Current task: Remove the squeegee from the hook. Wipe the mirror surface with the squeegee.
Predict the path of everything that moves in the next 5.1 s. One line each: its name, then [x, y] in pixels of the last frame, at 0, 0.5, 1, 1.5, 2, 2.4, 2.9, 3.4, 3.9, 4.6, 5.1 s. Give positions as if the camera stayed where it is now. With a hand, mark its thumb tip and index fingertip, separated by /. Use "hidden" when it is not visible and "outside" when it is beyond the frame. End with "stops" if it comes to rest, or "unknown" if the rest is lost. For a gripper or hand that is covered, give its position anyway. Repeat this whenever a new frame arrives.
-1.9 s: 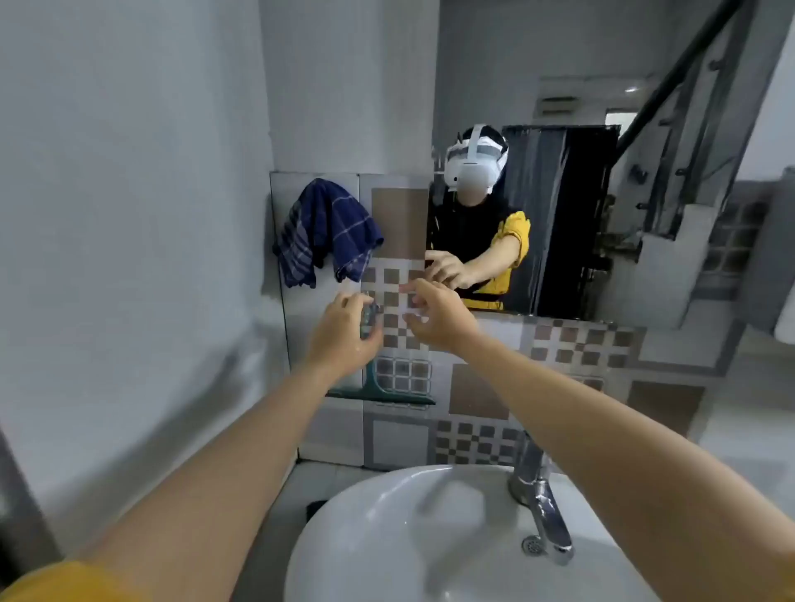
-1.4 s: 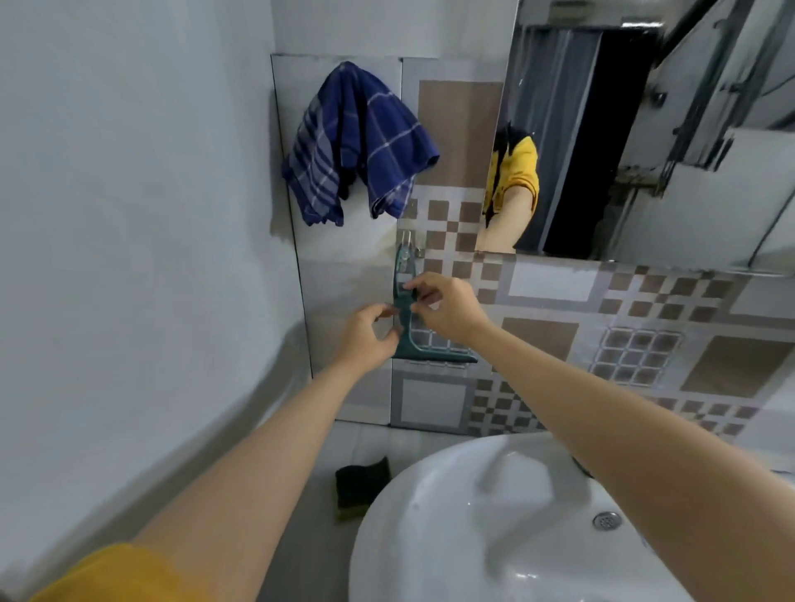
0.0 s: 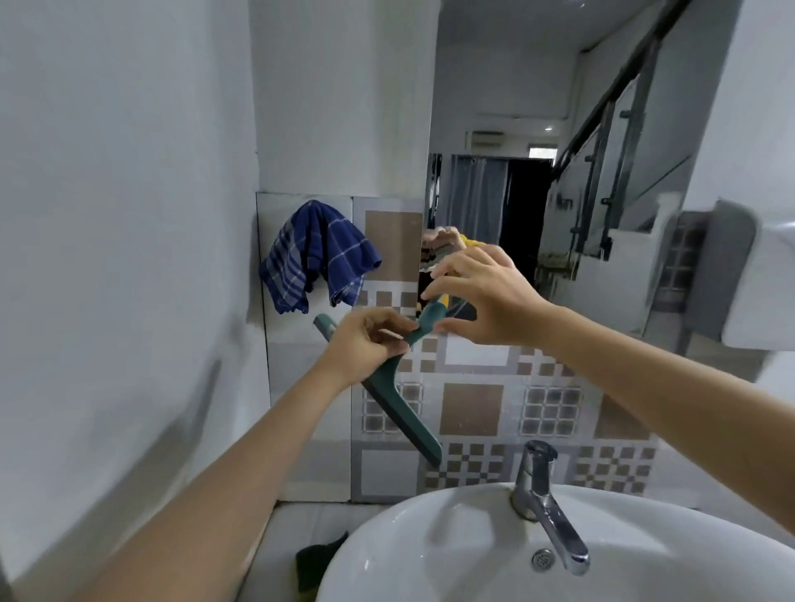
teal squeegee: [388, 366] [516, 234] outside outside outside outside outside outside [679, 18] [527, 41] [520, 60]
left hand: [406, 347]/[417, 329] [492, 224]/[502, 207] [459, 183]/[448, 115] [436, 198]/[436, 118] [433, 201]/[439, 120] [427, 203]/[439, 119] [424, 201]/[438, 117] [422, 202]/[433, 120] stops
right hand: [436, 323]/[428, 298] [558, 240]/[548, 218] outside outside outside outside outside outside [667, 37]/[672, 45] [514, 67]/[522, 76] [518, 110]/[530, 101]

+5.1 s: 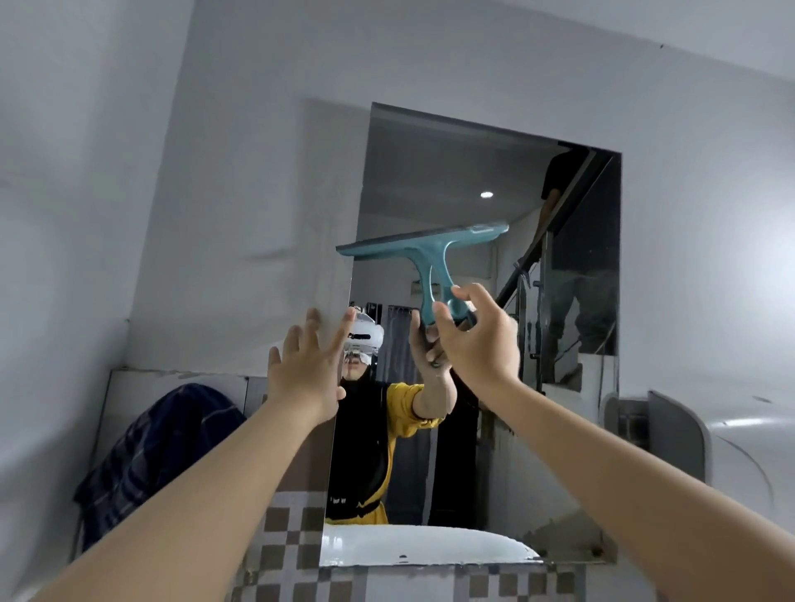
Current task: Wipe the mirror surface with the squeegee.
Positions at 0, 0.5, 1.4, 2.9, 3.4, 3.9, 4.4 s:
teal squeegee: [437, 258] [471, 262] [612, 302] [401, 321] [446, 331] [558, 360] [586, 383]
left hand: [344, 382]/[350, 301] [354, 421]/[355, 321] [349, 420]/[357, 320] [349, 453]/[342, 370] [348, 456]/[337, 376] stops
right hand: [440, 299]/[452, 290] [498, 295]/[501, 275] [638, 343]/[644, 336] [385, 351]/[401, 351] [476, 376]/[482, 357] [591, 410]/[596, 391] [616, 437]/[625, 419]

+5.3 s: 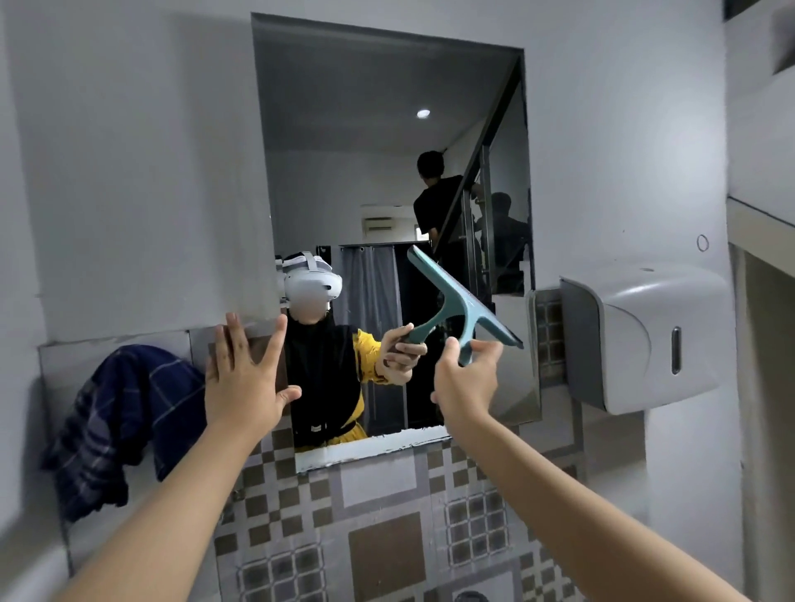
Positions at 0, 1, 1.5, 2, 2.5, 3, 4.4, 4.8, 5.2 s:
teal squeegee: [472, 318] [340, 353] [368, 334] [420, 337] [490, 354] [498, 378] [350, 422] [372, 405] [390, 399]
left hand: [304, 383]/[275, 310] [298, 452]/[280, 386] [297, 447]/[280, 386] [299, 444]/[280, 385] [297, 447]/[281, 387] [296, 447]/[282, 387] [296, 475]/[280, 413] [292, 471]/[280, 426] [292, 465]/[279, 424]
right hand: [455, 337]/[466, 343] [341, 401]/[355, 390] [393, 378]/[400, 354] [457, 380]/[460, 356] [521, 400]/[527, 381] [504, 425]/[515, 421] [330, 475]/[342, 477] [380, 465]/[392, 446] [414, 457]/[424, 432]

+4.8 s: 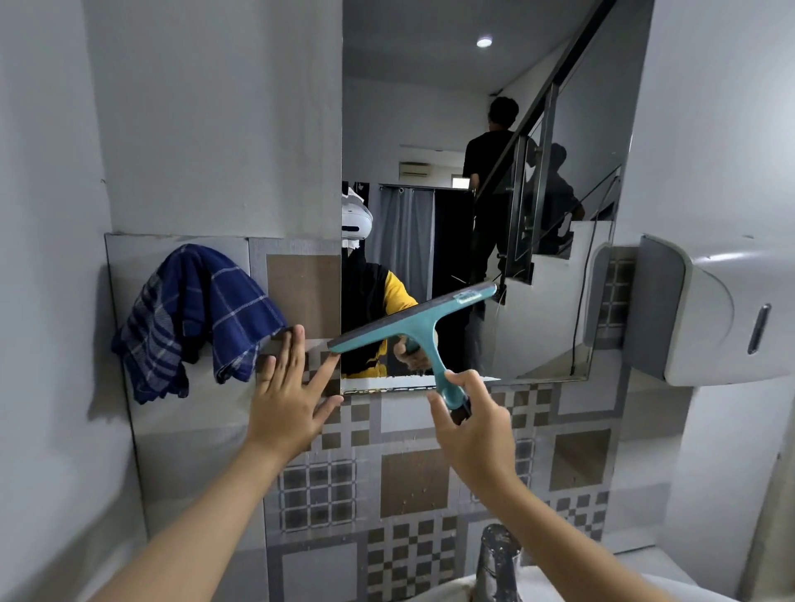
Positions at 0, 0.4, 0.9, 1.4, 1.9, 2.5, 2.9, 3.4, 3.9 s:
teal squeegee: [426, 339] [444, 337] [508, 348] [562, 369] [560, 381] [526, 385] [450, 401] [411, 425] [423, 456]
left hand: [337, 391]/[328, 348] [337, 386]/[327, 346] [339, 387]/[331, 345] [339, 385]/[332, 343] [337, 385]/[333, 344] [340, 385]/[335, 346] [328, 392]/[328, 346] [306, 403]/[309, 349] [342, 413]/[332, 361]
right hand: [428, 398]/[442, 381] [461, 395]/[473, 374] [534, 402]/[543, 379] [578, 423]/[591, 412] [560, 421]/[570, 424] [516, 414]/[523, 421] [431, 432]/[440, 437] [397, 470]/[408, 476] [429, 509]/[444, 499]

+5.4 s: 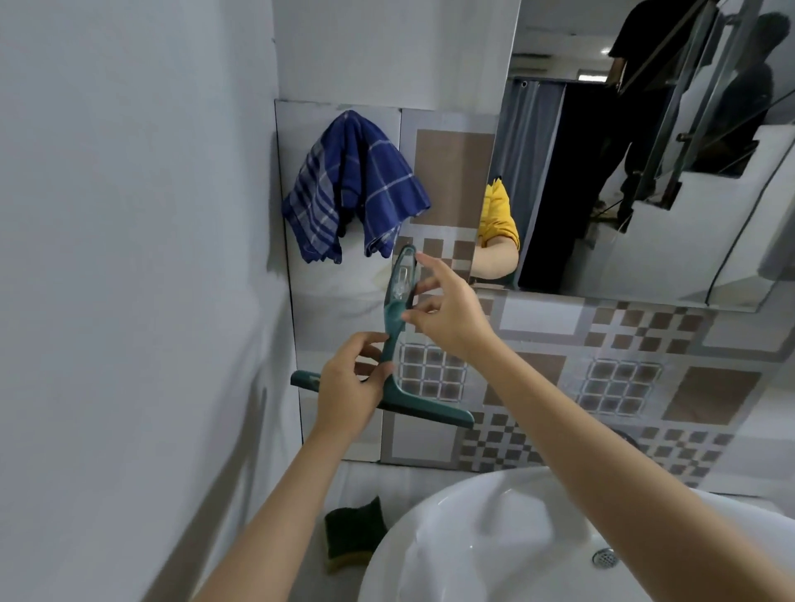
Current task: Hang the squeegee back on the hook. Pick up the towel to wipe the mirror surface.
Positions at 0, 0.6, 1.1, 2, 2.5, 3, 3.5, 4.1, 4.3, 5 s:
blue plaid towel: [353, 182] [353, 182] [364, 184] [363, 163] [472, 179] [645, 203] outside outside outside outside
left hand: [394, 362]/[390, 337] [390, 348]/[378, 324] [352, 184]/[347, 170] [317, 95]/[303, 58] [474, 25]/outside [746, 28]/outside outside [572, 111]/outside [596, 90]/outside [570, 105]/outside
right hand: [405, 315]/[418, 251] [410, 282]/[421, 252] [375, 130]/[381, 109] [374, 74]/[363, 21] [575, 68]/[605, 30] outside outside outside outside outside

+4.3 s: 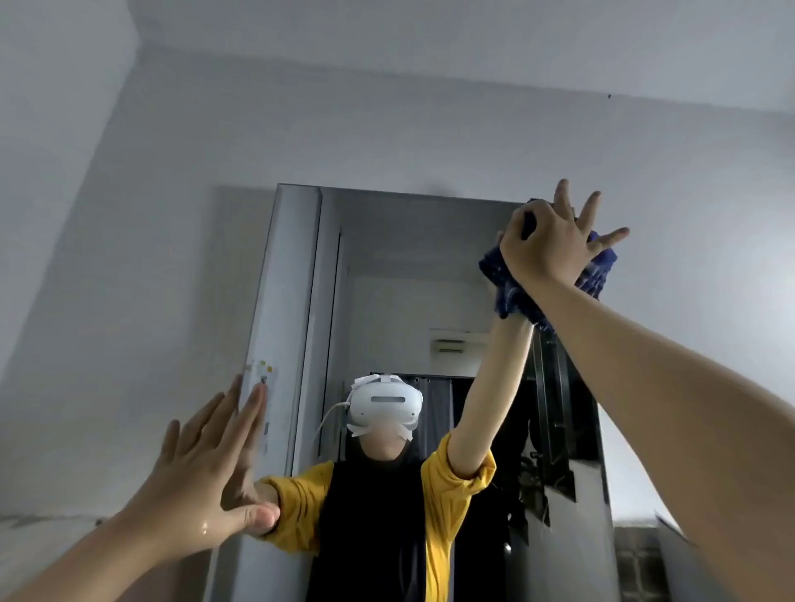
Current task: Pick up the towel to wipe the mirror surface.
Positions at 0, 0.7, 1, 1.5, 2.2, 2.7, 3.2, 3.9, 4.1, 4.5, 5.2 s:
blue plaid towel: [547, 264] [503, 277] [435, 247] [316, 261] [527, 298] [539, 333] [418, 338] [332, 371] [369, 374] [493, 368] [510, 436]
left hand: [279, 525]/[250, 380] [290, 515]/[247, 383] [287, 513]/[251, 386] [283, 516]/[249, 389] [281, 522]/[245, 388] [283, 523]/[246, 389] [257, 526]/[239, 408] [235, 589]/[229, 442] [235, 589]/[229, 442] [234, 585]/[233, 441] [236, 593]/[232, 467]
right hand: [524, 217]/[520, 226] [465, 238]/[489, 227] [394, 227]/[413, 208] [260, 271]/[252, 239] [469, 294]/[473, 246] [490, 309]/[518, 273] [363, 316]/[392, 277] [270, 386]/[268, 333] [309, 392]/[304, 340] [434, 370]/[436, 321] [454, 405]/[485, 363]

